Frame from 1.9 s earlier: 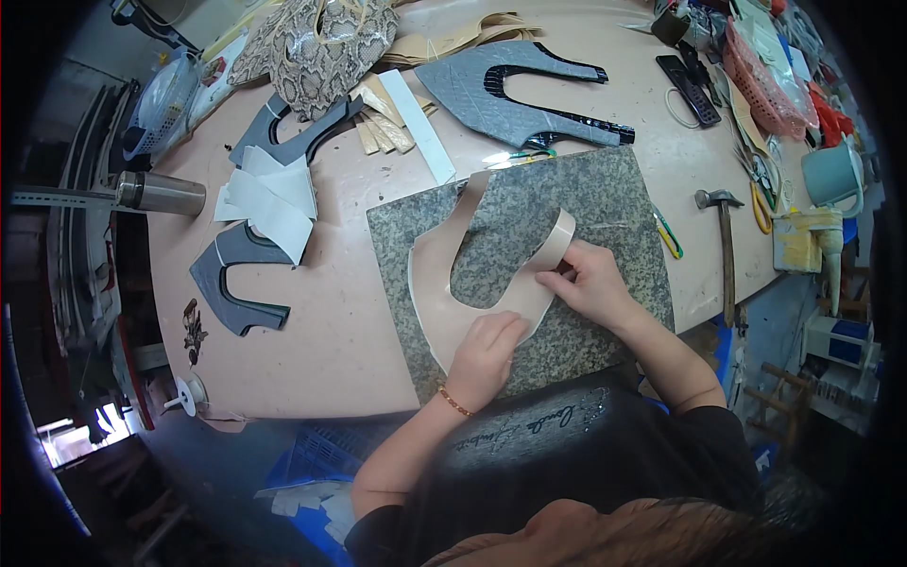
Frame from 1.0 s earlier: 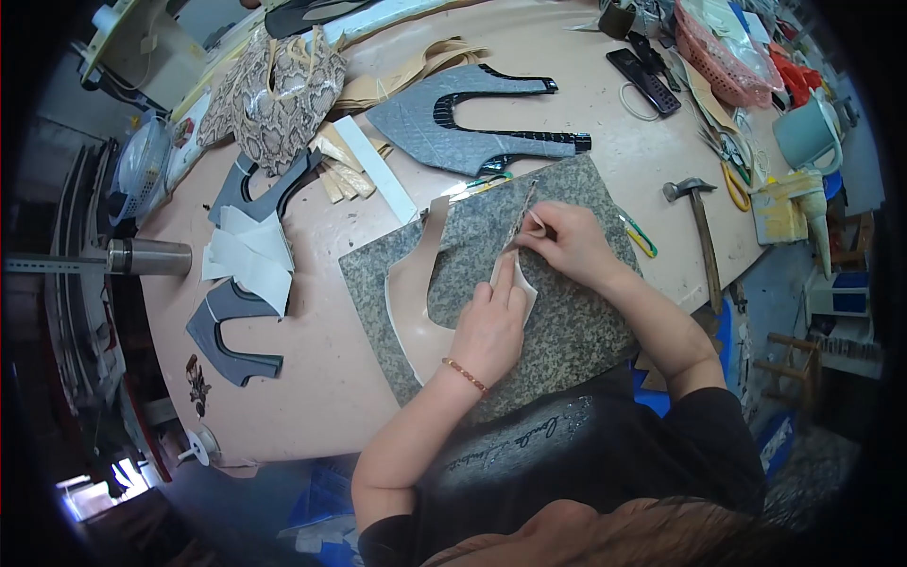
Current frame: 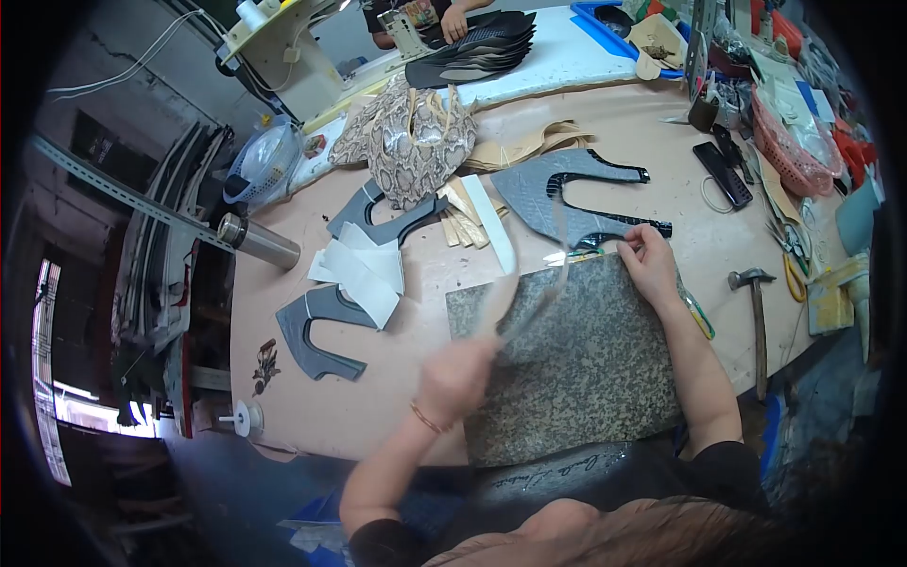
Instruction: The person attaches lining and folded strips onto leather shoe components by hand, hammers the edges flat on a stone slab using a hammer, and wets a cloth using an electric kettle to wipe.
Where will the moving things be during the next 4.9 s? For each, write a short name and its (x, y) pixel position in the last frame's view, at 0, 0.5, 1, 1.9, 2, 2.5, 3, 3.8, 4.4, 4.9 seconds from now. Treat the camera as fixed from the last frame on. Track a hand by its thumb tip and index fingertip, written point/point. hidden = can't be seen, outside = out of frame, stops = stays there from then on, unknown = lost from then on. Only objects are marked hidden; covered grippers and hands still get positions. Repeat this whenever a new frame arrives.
snakeskin shoe upper with beige lining: (496, 309) (364, 135) hidden hidden hidden hidden hidden hidden hidden hidden
hammer with wooden handle: (758, 320) (758, 320) (758, 320) (758, 320) (758, 320) (758, 320) (757, 304) (756, 307) (755, 298) (749, 302)
stack of white-backed leather strips: (361, 269) (361, 269) (361, 269) (361, 269) (361, 269) (375, 279) (372, 283) (491, 340) (460, 283) (469, 282)
white-backed snakeskin strip: hidden hidden hidden hidden hidden hidden hidden hidden (520, 278) (584, 364)
left hand: (484, 356)/(488, 344) (354, 169)/(345, 165) (320, 323)/(319, 318) (369, 298)/(362, 287) (369, 311)/(366, 299) (359, 295)/(366, 225) (351, 278)/(351, 260) (495, 331)/(498, 286) (498, 285)/(496, 272) (569, 350)/(578, 325)
right hand: (622, 246)/(630, 241) (618, 249)/(624, 244) (559, 278)/(566, 273) (505, 271)/(502, 256) (522, 302)/(520, 288) (706, 344)/(712, 334) (752, 322)/(754, 316) (750, 311)/(761, 296) (749, 294)/(761, 279) (726, 303)/(735, 287)

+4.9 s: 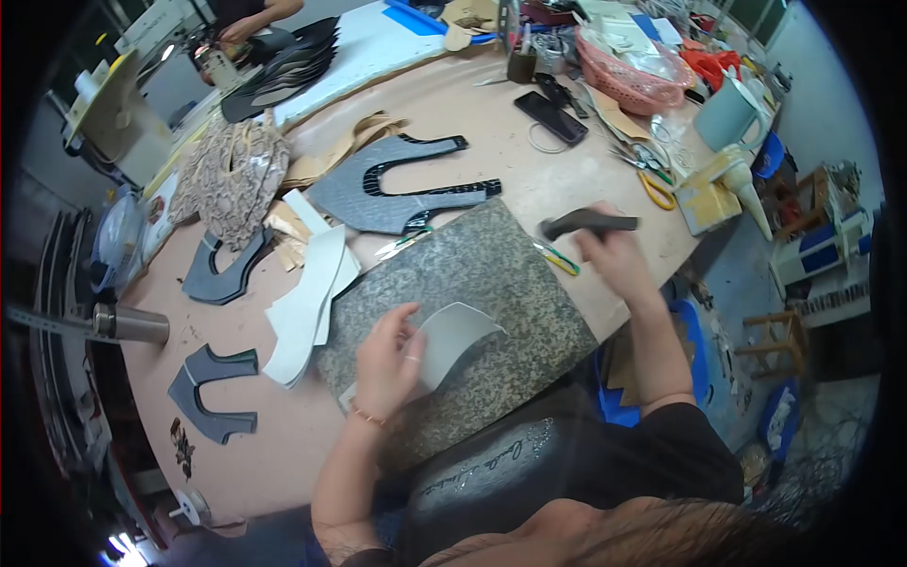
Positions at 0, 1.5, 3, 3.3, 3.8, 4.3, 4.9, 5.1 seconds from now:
hammer with wooden handle: (598, 227) (518, 273) (530, 267) (520, 264) (483, 305) (436, 349) (410, 386) (407, 398)
white-backed snakeskin strip: (437, 344) (431, 340) (429, 340) (426, 343) (427, 364) (417, 389) (411, 413) (413, 416)
left hand: (415, 336)/(414, 309) (447, 320)/(449, 300) (448, 313)/(454, 293) (441, 318)/(444, 307) (412, 362)/(413, 346) (390, 410)/(389, 393) (375, 454)/(371, 440) (371, 467)/(366, 451)
right hand: (570, 236)/(577, 217) (463, 286)/(472, 273) (477, 281)/(488, 268) (467, 279)/(477, 267) (440, 324)/(446, 310) (407, 369)/(409, 358) (393, 411)/(387, 402) (394, 424)/(385, 414)

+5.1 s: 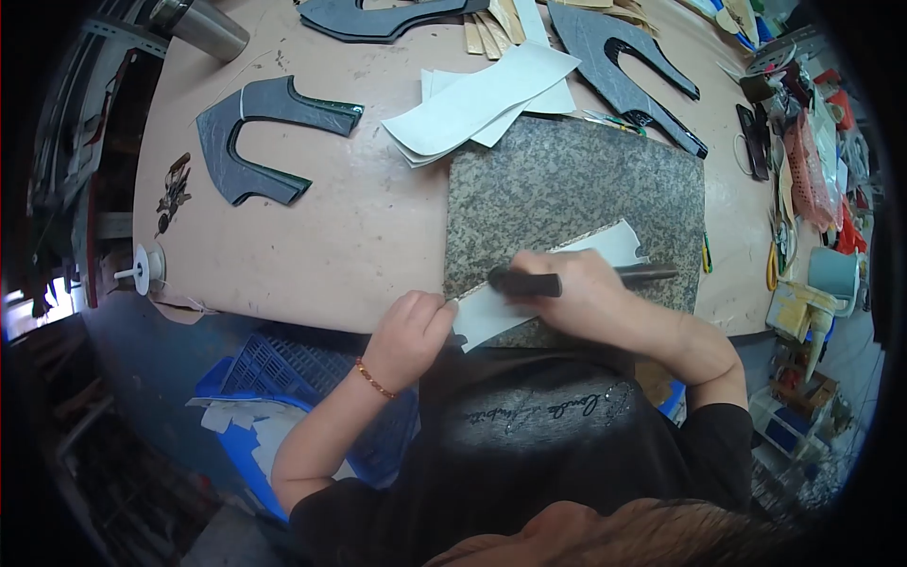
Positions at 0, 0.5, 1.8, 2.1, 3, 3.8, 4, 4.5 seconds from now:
hammer with wooden handle: (574, 279) (587, 266) (735, 269) (719, 282) (710, 254) (702, 246) (695, 245) (659, 258)
white-backed snakeskin strip: (524, 295) (524, 285) (720, 235) (720, 235) (565, 239) (575, 250) (570, 251) (565, 262)
left hand: (441, 328)/(450, 306) (471, 323)/(452, 285) (747, 303)/(796, 234) (730, 319)/(783, 242) (620, 238)/(634, 210) (613, 235)/(634, 213) (598, 237)/(616, 223) (563, 258)/(579, 239)
right hand: (525, 297)/(526, 280) (534, 287)/(546, 267) (693, 263)/(697, 250) (675, 271)/(687, 261) (669, 238)/(681, 230) (666, 221)/(679, 215) (658, 226)/(671, 222) (615, 240)/(625, 234)

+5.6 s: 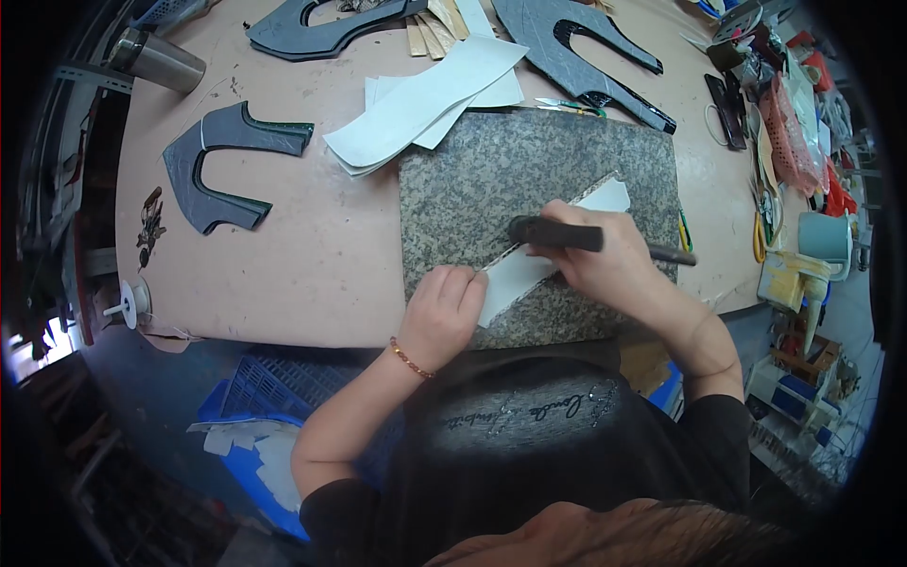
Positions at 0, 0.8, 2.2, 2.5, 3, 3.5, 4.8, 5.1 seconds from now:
hammer with wooden handle: (592, 242) (545, 293) (673, 221) (684, 219) stops
white-backed snakeskin strip: (531, 262) (538, 250) (257, 266) stops
white-backed snakeskin strip: hidden hidden (467, 70) (469, 72) (477, 65) (470, 72) (227, 74) (523, 208)
left hand: (473, 295)/(483, 274) (438, 321)/(446, 307) (474, 76)/(460, 52) (479, 91)/(449, 54) (480, 83)/(458, 41) (483, 92)/(461, 51) (106, 113)/(117, 81) (564, 254)/(565, 228)
right hand: (539, 251)/(547, 235) (479, 315)/(487, 298) (644, 206)/(660, 186) (633, 200)/(648, 179) (798, 360)/(815, 273) (522, 470)/(544, 384) (461, 142)/(473, 90) (591, 96)/(591, 60)

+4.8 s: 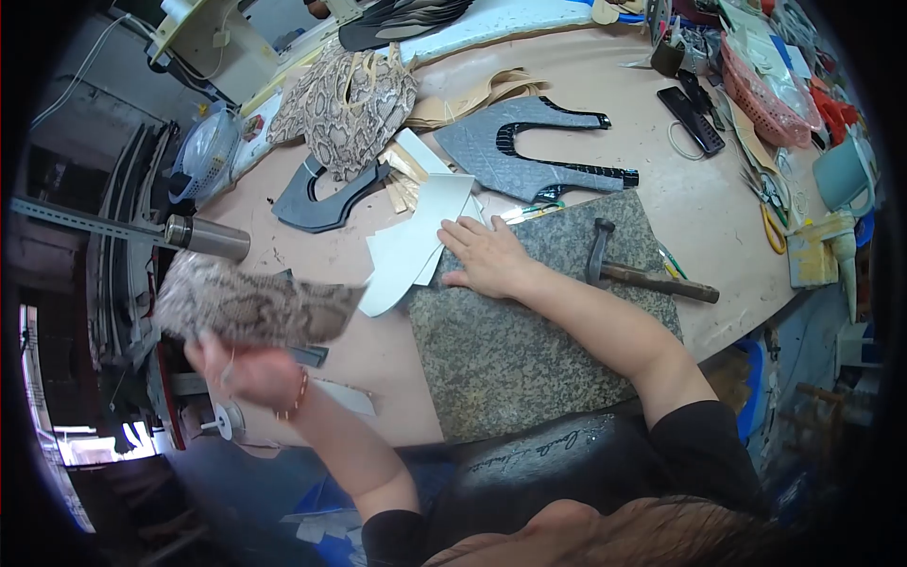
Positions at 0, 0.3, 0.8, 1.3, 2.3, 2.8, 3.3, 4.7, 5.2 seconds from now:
hammer with wooden handle: (645, 279) (645, 279) (643, 282) (642, 289) (599, 304) (561, 316) (517, 367) (516, 357) (666, 269)
white-backed snakeskin strip: (262, 305) (483, 331) (512, 324) (523, 331) (526, 341) (507, 360) (492, 372) (514, 322) (518, 315)
left hand: (203, 336)/(201, 316) (527, 355)/(519, 337) (539, 300)/(534, 270) (553, 305)/(552, 287) (510, 333)/(515, 324) (476, 373)/(478, 360) (441, 418)/(443, 405) (484, 397)/(454, 363) (482, 391)/(465, 366)
right hand: (444, 281)/(444, 232) (509, 222)/(503, 185) (615, 284)/(604, 257) (599, 295)/(601, 272) (554, 303)/(561, 295) (519, 322)/(524, 315) (487, 378)/(485, 370) (487, 373)/(490, 356) (640, 282)/(642, 269)

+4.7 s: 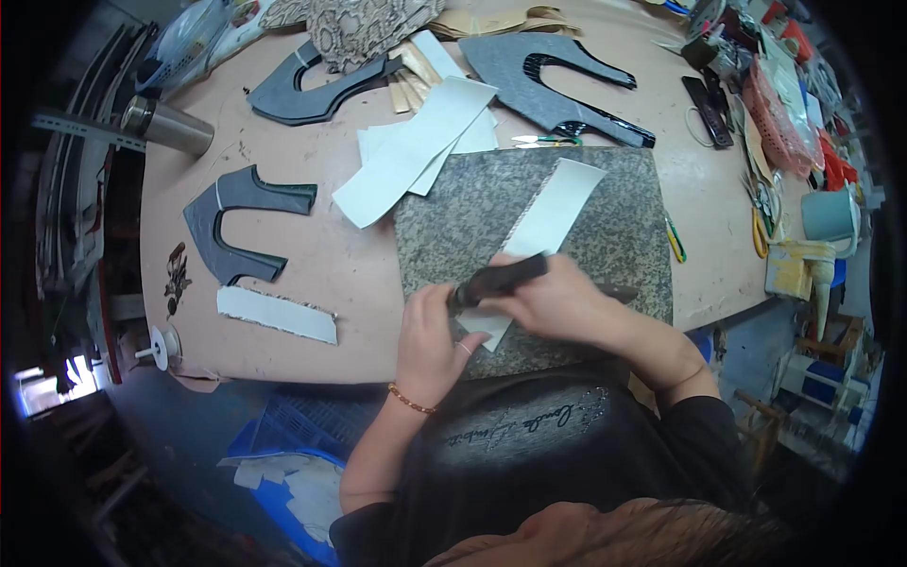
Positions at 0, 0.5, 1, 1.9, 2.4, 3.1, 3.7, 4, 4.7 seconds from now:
hammer with wooden handle: (536, 283) (691, 225) (693, 224) (647, 226) (645, 221) (617, 235) (571, 278) (550, 308) (600, 283)
white-backed snakeskin strip: (524, 248) (523, 244) (325, 329) (550, 266) (551, 266) (528, 282) (504, 313) (506, 315) (521, 267)
left hand: (475, 331)/(450, 285) (470, 325)/(458, 291) (229, 316)/(189, 280) (560, 239)/(561, 207) (548, 243)/(566, 213) (508, 279)/(515, 268) (465, 351)/(470, 330) (459, 360)/(463, 340) (490, 269)/(490, 261)
right hand: (491, 300)/(497, 282) (665, 232)/(665, 221) (670, 228)/(671, 217) (600, 213)/(610, 203) (592, 208)/(607, 197) (566, 228)/(575, 219) (526, 284)/(530, 274) (507, 317)/(507, 305) (547, 294)/(564, 278)

